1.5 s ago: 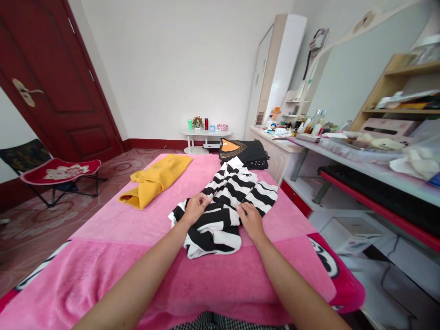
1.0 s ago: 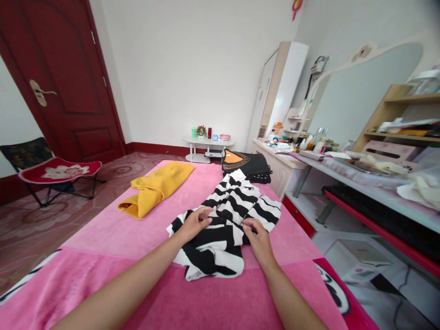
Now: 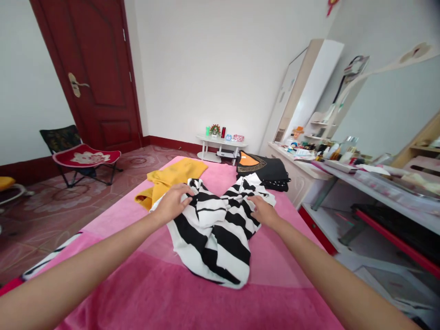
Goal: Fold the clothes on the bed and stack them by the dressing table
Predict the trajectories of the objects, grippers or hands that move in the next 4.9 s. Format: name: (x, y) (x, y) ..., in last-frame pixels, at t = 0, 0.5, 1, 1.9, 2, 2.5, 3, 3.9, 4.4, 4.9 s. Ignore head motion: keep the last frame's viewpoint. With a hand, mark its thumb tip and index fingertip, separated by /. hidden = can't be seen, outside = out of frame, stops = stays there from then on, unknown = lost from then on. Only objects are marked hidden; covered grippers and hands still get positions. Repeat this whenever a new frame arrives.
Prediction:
black and white striped sweater: (220, 227) (223, 226) (238, 238) (232, 230) (232, 229) (226, 236) (223, 229) (226, 233) (228, 233) (208, 208)
left hand: (190, 199)/(193, 196) (195, 239)/(202, 225) (206, 239)/(209, 219) (204, 239)/(208, 219) (204, 240)/(208, 219) (203, 239)/(209, 220) (221, 265)/(229, 243) (180, 236)/(195, 207) (188, 237)/(202, 214) (163, 211)/(181, 186)
right hand: (255, 213)/(247, 199) (278, 220)/(273, 218) (304, 234)/(304, 235) (262, 201)/(258, 191) (252, 201)/(248, 191) (247, 194)/(251, 182) (259, 213)/(265, 214) (281, 267)/(266, 217) (267, 245)/(253, 210) (252, 194)/(241, 185)

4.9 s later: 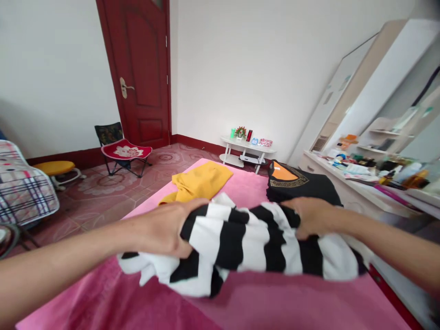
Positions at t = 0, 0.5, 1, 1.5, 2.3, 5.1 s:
black and white striped sweater: (241, 240) (201, 182) (200, 180) (198, 188) stops
black top with gold-trimmed neckline: (301, 185) (301, 185) (301, 185) (300, 185) (298, 195) (253, 255)
left hand: (188, 245)/(211, 209) (200, 191)/(198, 179) (221, 196)/(218, 181) (238, 219)/(238, 208) (239, 219)/(237, 205) unknown
right hand: (300, 229)/(284, 211) (241, 212)/(244, 202) (243, 213)/(246, 205) (308, 200)/(306, 195) (286, 210)/(286, 213) (296, 267)/(303, 252)

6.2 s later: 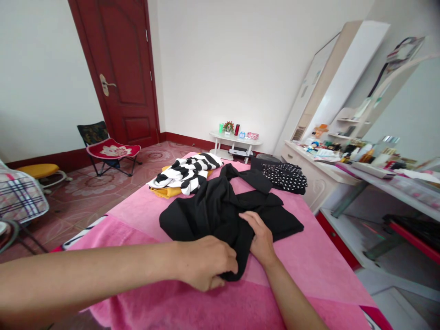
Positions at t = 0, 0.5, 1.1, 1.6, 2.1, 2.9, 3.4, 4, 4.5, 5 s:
black top with gold-trimmed neckline: (225, 214) (226, 223) (223, 214) (219, 212) (220, 210) (226, 220) (223, 241) (207, 210) (206, 212) (228, 192)
left hand: (226, 285)/(234, 277) (219, 208)/(229, 185) (226, 160)/(224, 157) (209, 187)/(211, 186) (209, 195)/(211, 189) (228, 212)/(225, 199) (203, 201)/(200, 199) (189, 228)/(190, 199) (187, 211)/(172, 191) (193, 178)/(194, 174)
right hand: (247, 229)/(242, 217) (251, 230)/(246, 225) (262, 226)/(262, 227) (257, 227)/(255, 221) (254, 227)/(252, 223) (276, 257)/(279, 265) (329, 249)/(331, 244) (233, 194)/(230, 178) unknown

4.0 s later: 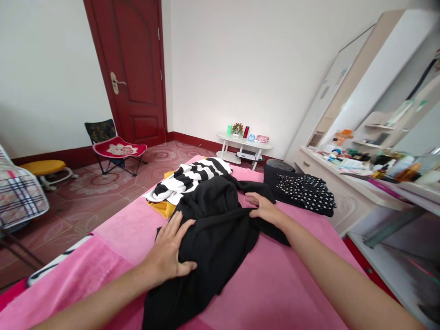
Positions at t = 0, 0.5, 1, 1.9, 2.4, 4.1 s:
black top with gold-trimmed neckline: (213, 237) (212, 242) (249, 234) (233, 251) (230, 247) (199, 174)
left hand: (189, 262)/(193, 221) (187, 239)/(171, 209) (197, 212)/(199, 205) (181, 230)/(182, 230) unknown

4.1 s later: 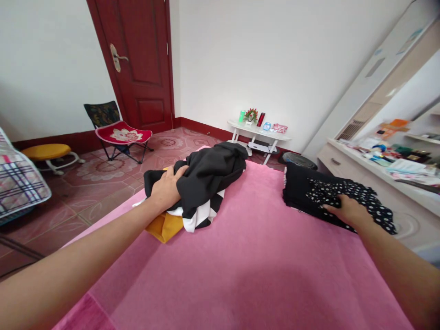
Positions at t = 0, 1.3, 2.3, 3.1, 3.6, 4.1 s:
black top with gold-trimmed neckline: (205, 174) (196, 184) stops
black polka-dot top: (333, 199) (287, 277) (251, 279) outside outside outside
left hand: (188, 182)/(189, 167) outside (188, 296)/(206, 278) unknown
right hand: (326, 200)/(339, 195) (363, 318)/(350, 296) (329, 316)/(332, 324) outside outside unknown

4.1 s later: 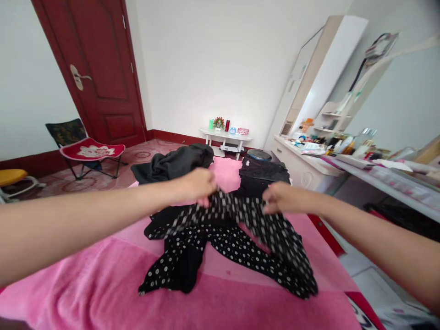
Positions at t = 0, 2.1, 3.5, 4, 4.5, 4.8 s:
black polka-dot top: (230, 225) (233, 225) (211, 229) (217, 228) (224, 224) (193, 139)
left hand: (208, 190)/(210, 194) (158, 191)/(157, 190) (194, 222)/(193, 201) (194, 224)/(192, 206) (173, 216)/(180, 201) (170, 131)/(162, 119)

